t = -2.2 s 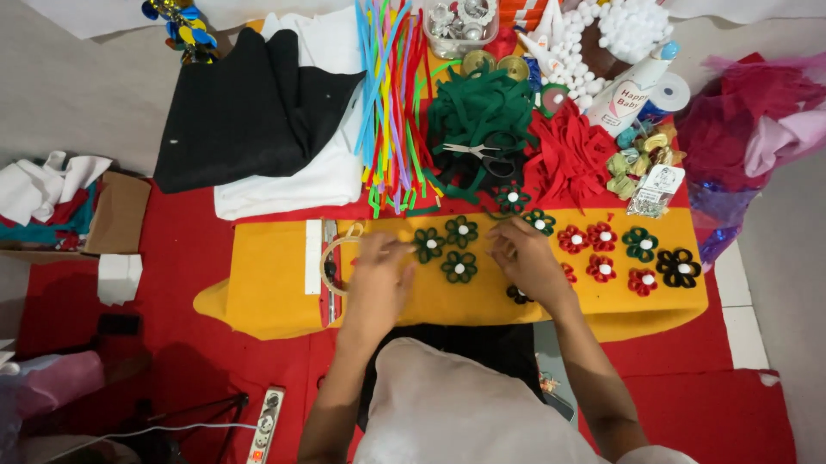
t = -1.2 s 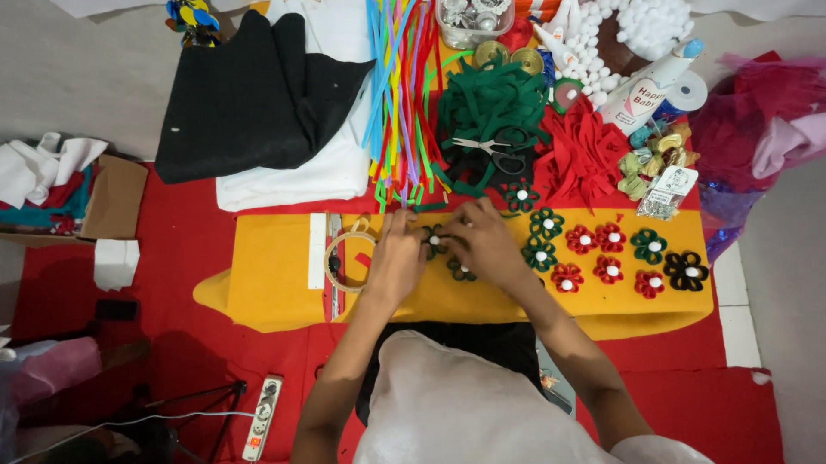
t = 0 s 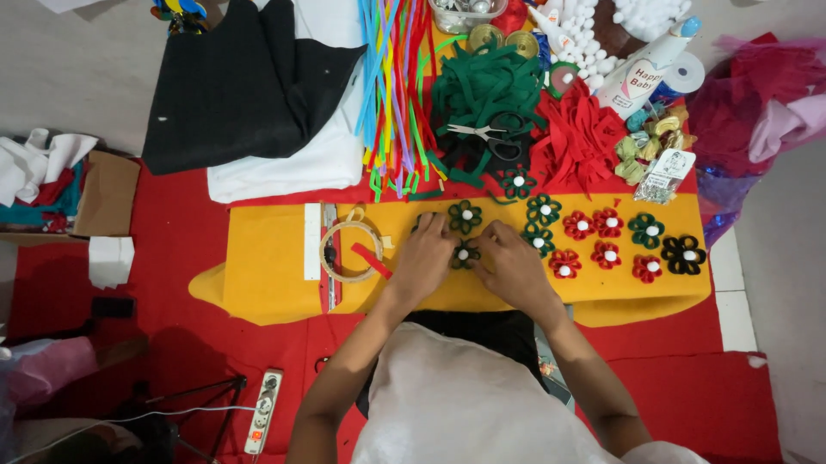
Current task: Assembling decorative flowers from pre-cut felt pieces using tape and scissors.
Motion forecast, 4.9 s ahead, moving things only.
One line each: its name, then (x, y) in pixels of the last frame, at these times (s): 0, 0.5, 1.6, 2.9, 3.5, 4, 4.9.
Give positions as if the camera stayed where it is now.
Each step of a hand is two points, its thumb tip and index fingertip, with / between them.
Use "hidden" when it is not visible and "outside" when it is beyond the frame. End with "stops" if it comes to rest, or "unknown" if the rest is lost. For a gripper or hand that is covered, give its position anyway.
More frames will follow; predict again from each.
dark green felt flower: (465, 215) (465, 215) (465, 215) (465, 213) (483, 216) (504, 223) (505, 219)
dark green felt flower: (462, 254) (466, 254) (491, 262) stops
left hand: (447, 247)/(455, 250) (451, 246)/(453, 255) (475, 277)/(484, 244) (450, 223)/(450, 212) (470, 221)/(467, 216) (492, 227)/(486, 215) (488, 229)/(493, 212)
right hand: (474, 261)/(474, 247) (472, 257)/(476, 249) (505, 265)/(506, 258) (476, 219)/(479, 208) (494, 223)/(497, 216) (513, 232)/(516, 225) (515, 227)/(516, 221)

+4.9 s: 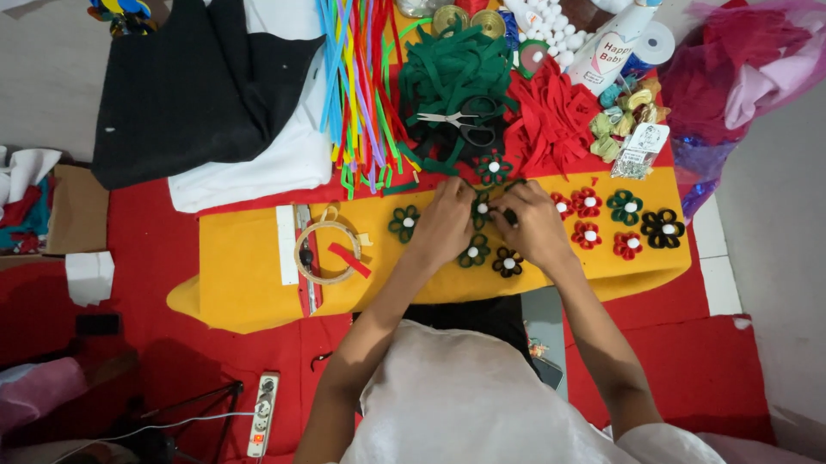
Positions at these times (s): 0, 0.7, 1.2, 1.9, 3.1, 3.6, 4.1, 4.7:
dark green felt flower: (405, 223) (405, 223) (405, 223) (405, 223) (446, 205) stops
left hand: (466, 219)/(470, 202) (474, 228)/(473, 198) (447, 228)/(443, 192) (396, 256)/(394, 213) (438, 230)/(443, 194) (438, 224)/(440, 194) (437, 227)/(438, 189) (439, 221)/(442, 187)
right hand: (494, 216)/(494, 209) (497, 203)/(493, 199) (486, 191)/(486, 190) (461, 170)/(453, 150) (461, 223)/(456, 193) (460, 220)/(464, 196) (462, 220)/(465, 195) (475, 198)/(473, 191)

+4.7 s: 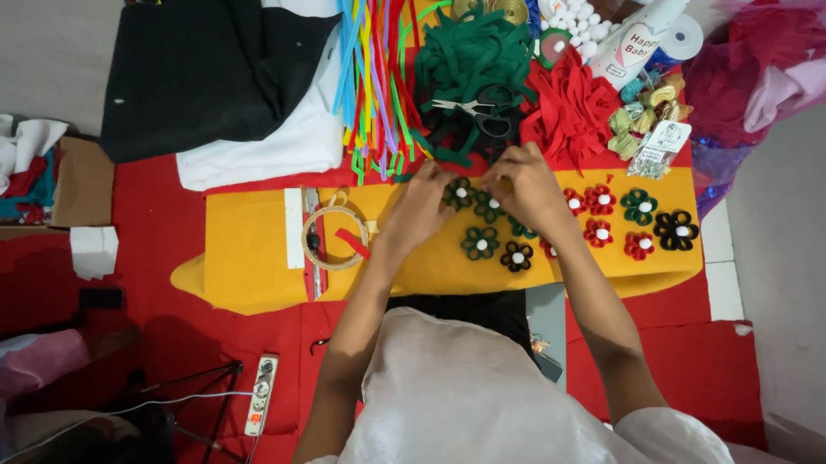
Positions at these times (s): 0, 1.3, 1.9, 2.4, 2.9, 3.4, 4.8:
left hand: (450, 212)/(455, 178) (319, 236)/(324, 227) (330, 237)/(329, 227) (331, 238)/(331, 229) (354, 243)/(338, 219) (356, 246)/(337, 219) (354, 244)/(347, 224)
right hand: (488, 190)/(486, 183) (492, 213)/(488, 205) (513, 157)/(506, 153) (515, 160)/(511, 154) (500, 130)/(496, 111) (567, 100)/(571, 96) (564, 136)/(569, 127)

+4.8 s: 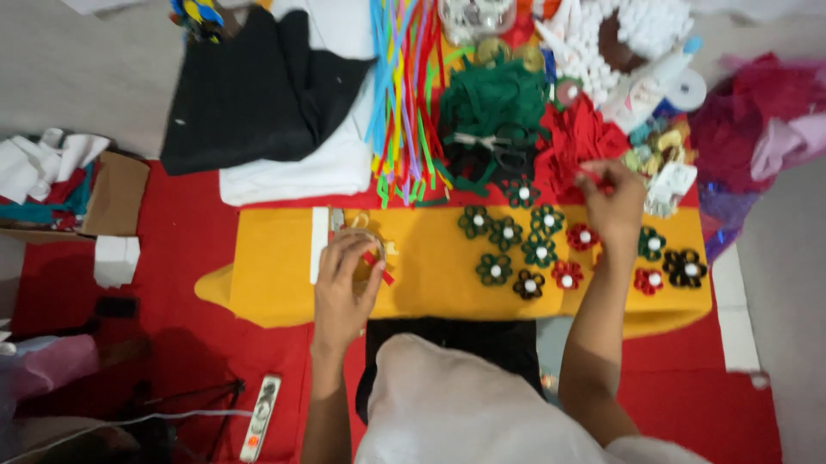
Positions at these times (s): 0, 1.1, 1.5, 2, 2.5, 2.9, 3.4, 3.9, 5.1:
red felt strip: hidden (460, 229) (459, 246) (437, 244) (430, 248) (434, 249) (433, 245) (434, 245) (543, 196)
left hand: (382, 260)/(377, 241) (461, 227)/(460, 220) (464, 244)/(463, 239) (436, 240)/(437, 237) (427, 243)/(429, 240) (432, 242)/(435, 241) (434, 239)/(437, 235) (437, 240)/(435, 234) (548, 191)/(535, 178)
right hand: (580, 175)/(585, 167) (554, 195)/(550, 185) (531, 183)/(518, 175) (584, 158)/(594, 134) (559, 200)/(556, 193) (605, 151)/(613, 152) (594, 189)/(594, 182) (612, 168)/(620, 159) (559, 219)/(571, 209)

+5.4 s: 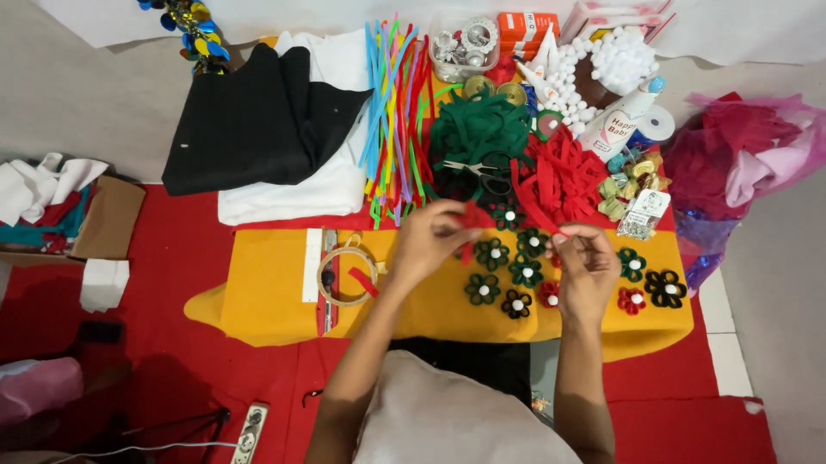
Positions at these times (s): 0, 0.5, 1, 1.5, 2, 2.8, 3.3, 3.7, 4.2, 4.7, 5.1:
red felt strip: (532, 206) (500, 250) (471, 288) (472, 280) (464, 263) (472, 265) (470, 259) (473, 263) (469, 267) (451, 260) (455, 260)
left hand: (482, 236)/(470, 213) (459, 275)/(454, 249) (459, 271)/(465, 259) (466, 274)/(469, 257) (457, 272)/(452, 264) (456, 266)/(460, 260) (461, 266)/(464, 265) (462, 267)/(461, 263) (457, 274)/(459, 266) (450, 269)/(448, 262) (455, 274)/(453, 267)
right hand: (556, 235)/(563, 231) (524, 257)/(531, 251) (488, 273)/(489, 263) (470, 274)/(476, 262) (474, 279)/(479, 253) (470, 275)/(474, 254) (470, 272)/(473, 243) (467, 270)/(468, 250) (467, 268)/(464, 256) (459, 271)/(459, 258) (456, 269)/(459, 261)

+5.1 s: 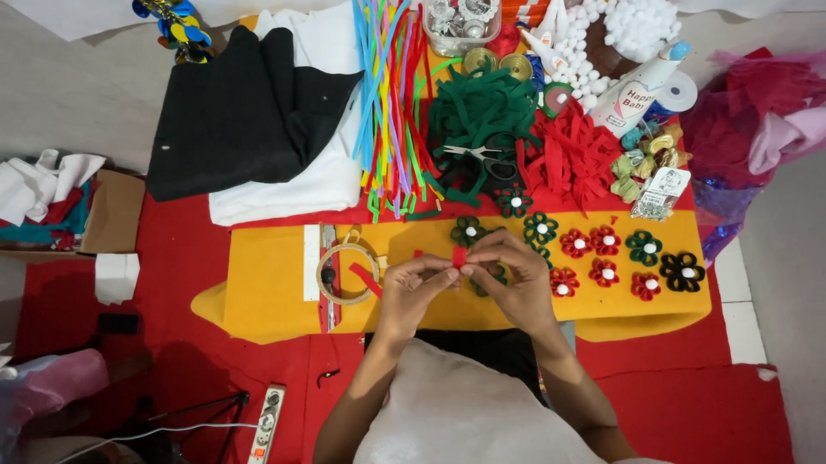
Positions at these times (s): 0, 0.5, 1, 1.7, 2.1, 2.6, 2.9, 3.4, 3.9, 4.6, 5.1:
red felt strip: (458, 258) (442, 261) (428, 254) (441, 259) (456, 270) (470, 274) (462, 277) (456, 293) (442, 275) (436, 271) (436, 271)
left hand: (459, 272)/(457, 264) (450, 272)/(443, 260) (434, 270)/(440, 263) (445, 275)/(444, 259) (462, 285)/(451, 265) (452, 296)/(460, 249) (453, 296)/(456, 254) (463, 293)/(468, 282) (447, 272)/(449, 271) (442, 281)/(430, 258) (393, 291)/(388, 271)
right hand: (460, 267)/(462, 260) (469, 265)/(474, 263) (513, 263)/(513, 261) (490, 291)/(495, 285) (464, 291)/(474, 279) (486, 287)/(486, 285) (481, 284)/(479, 283) (473, 284)/(473, 287) (517, 270)/(513, 254) (524, 275)/(521, 262) (525, 267)/(527, 251)

